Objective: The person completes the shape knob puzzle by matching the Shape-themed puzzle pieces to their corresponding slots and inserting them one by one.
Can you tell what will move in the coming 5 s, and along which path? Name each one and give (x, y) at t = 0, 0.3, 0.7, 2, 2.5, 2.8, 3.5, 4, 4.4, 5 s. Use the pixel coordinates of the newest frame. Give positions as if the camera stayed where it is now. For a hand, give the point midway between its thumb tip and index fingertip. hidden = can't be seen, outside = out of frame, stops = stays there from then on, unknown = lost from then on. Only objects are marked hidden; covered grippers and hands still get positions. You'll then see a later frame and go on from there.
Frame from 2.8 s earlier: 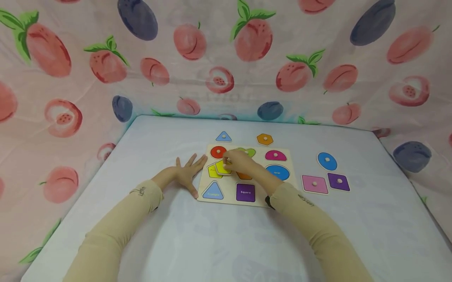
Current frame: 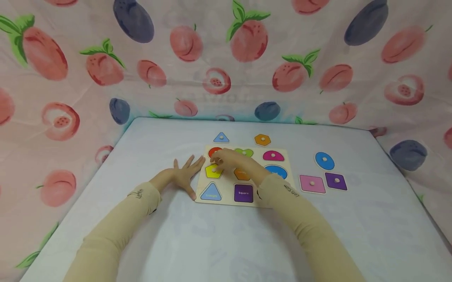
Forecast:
orange hexagon puzzle piece: (263, 139) (263, 139) (263, 139) (262, 139) (262, 140) (262, 140) (261, 141) (260, 142) (256, 140) (252, 147)
right hand: (214, 167) (217, 163) (225, 157) (263, 139) (264, 138) (264, 139) (264, 140) (262, 140) (257, 140) (254, 147)

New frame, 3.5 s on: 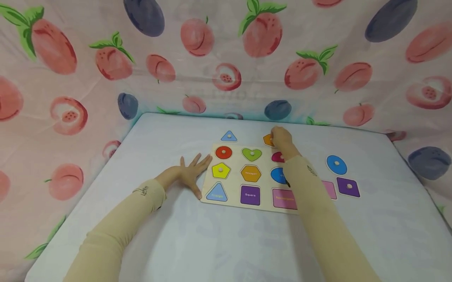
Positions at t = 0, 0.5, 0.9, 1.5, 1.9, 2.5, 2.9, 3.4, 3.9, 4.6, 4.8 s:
orange hexagon puzzle piece: (270, 140) (269, 141) (265, 139) (261, 146) (258, 152) (254, 167) (252, 171) stops
right hand: (273, 139) (271, 139) (267, 139) (263, 146) (260, 152) (255, 166) (252, 172) (250, 173) (249, 173) (250, 171) (249, 170)

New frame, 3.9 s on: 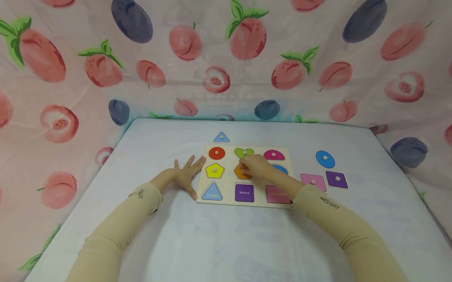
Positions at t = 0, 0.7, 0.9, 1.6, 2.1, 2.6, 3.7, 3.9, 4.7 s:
right hand: (243, 172) (243, 169) (242, 168) (245, 167) (258, 161) (270, 159) (313, 157) (320, 157) (326, 159)

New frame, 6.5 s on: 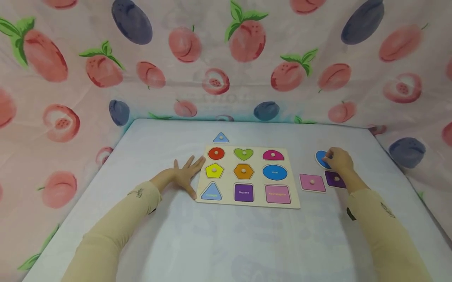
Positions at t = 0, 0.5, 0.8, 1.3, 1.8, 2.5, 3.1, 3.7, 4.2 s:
blue oval puzzle piece: (325, 159) (321, 158) (317, 158) (308, 158) (299, 159) (289, 161) (281, 165) (276, 168) (275, 171)
right hand: (326, 158) (322, 156) (318, 156) (310, 156) (300, 158) (290, 161) (282, 165) (277, 168) (275, 170)

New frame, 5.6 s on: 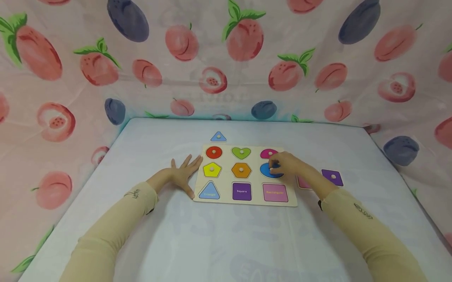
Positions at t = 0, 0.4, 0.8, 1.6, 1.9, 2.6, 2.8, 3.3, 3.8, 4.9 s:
right hand: (271, 171) (268, 168) (264, 164) (250, 157) (245, 154) (233, 146) (229, 142) (221, 134) stops

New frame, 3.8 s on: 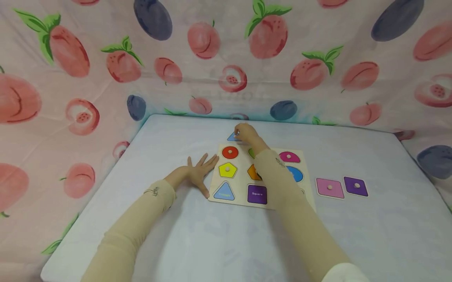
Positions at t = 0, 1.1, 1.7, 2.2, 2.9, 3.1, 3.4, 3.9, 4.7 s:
light blue triangle puzzle piece: (234, 137) (234, 136) (236, 136) (241, 137) (242, 147) (241, 149) (241, 154) (240, 159) (237, 173)
right hand: (236, 136) (238, 135) (238, 135) (244, 137) (245, 146) (245, 148) (244, 153) (244, 159) (239, 172)

